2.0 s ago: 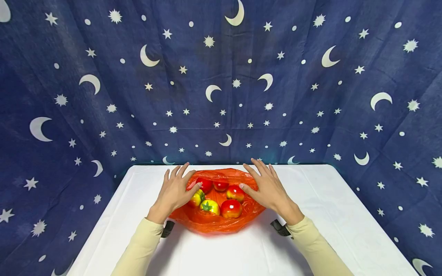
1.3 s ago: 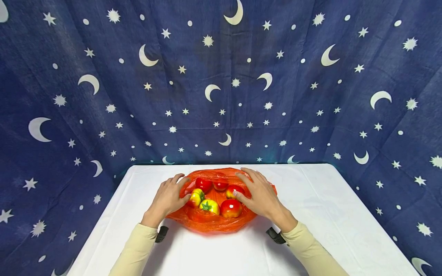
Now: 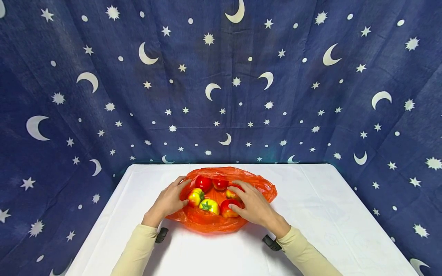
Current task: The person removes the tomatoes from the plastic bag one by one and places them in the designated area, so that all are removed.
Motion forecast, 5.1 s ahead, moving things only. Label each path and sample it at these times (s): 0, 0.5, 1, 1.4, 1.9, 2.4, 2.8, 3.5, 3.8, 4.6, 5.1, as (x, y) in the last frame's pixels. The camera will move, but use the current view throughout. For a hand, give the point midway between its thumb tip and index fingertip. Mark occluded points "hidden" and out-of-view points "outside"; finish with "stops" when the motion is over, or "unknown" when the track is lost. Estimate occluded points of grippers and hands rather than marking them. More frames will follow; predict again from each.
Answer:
red and yellow tomato: (230, 209) (230, 209) (230, 209) (230, 210) (229, 210) (229, 210) (229, 209) (232, 198) (234, 190) (250, 174) (263, 169)
right hand: (229, 198) (227, 204) (228, 209) (228, 213) (226, 213) (227, 212) (227, 210) (228, 199) (231, 191) (248, 174) (262, 168)

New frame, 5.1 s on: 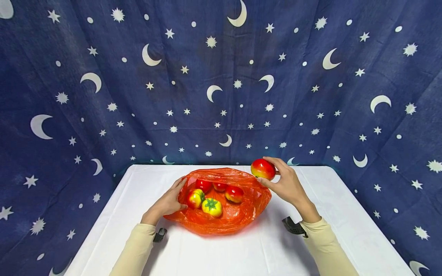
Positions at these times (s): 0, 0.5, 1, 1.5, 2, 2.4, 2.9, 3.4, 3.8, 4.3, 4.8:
red and yellow tomato: (263, 169) (274, 171) (278, 173) (277, 176) (277, 178) (277, 180) stops
right hand: (263, 169) (274, 170) (278, 171) (278, 174) (278, 175) (278, 177) (278, 179) stops

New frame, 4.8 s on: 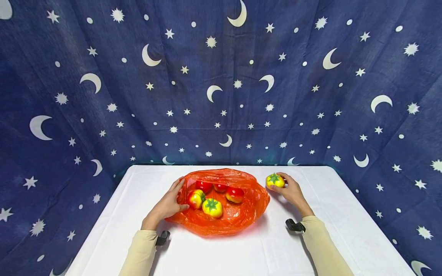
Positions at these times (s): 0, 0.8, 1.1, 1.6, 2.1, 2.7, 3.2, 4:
right hand: (276, 181) (281, 182) (280, 180) (277, 168) (271, 164) (260, 167) (243, 177) (226, 192)

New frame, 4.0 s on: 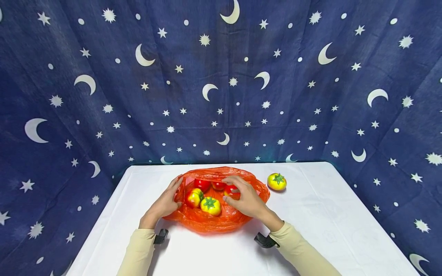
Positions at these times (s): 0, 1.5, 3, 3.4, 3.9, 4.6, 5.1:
red and yellow tomato: (211, 205) (210, 205) (210, 202) (212, 200) (215, 197) (222, 188) (231, 182)
right hand: (224, 191) (208, 205) (207, 205) (208, 202) (210, 198) (217, 190) (227, 183)

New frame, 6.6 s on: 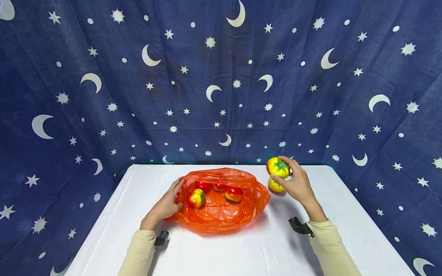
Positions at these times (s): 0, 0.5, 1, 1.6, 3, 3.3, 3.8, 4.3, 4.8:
red and yellow tomato: (278, 168) (288, 170) (295, 173) (297, 179) (295, 183) stops
right hand: (277, 167) (288, 169) (296, 172) (299, 177) (297, 180) (301, 177) (300, 170) (294, 165) (277, 168)

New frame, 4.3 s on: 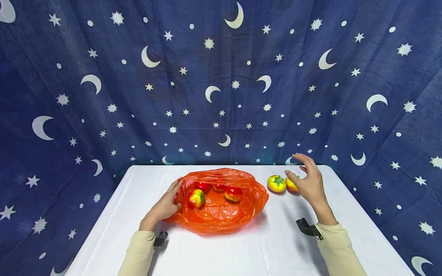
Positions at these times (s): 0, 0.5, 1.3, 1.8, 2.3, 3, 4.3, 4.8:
right hand: (292, 164) (276, 168) (248, 178) (226, 189) (216, 199) (206, 199) (193, 198) (193, 199)

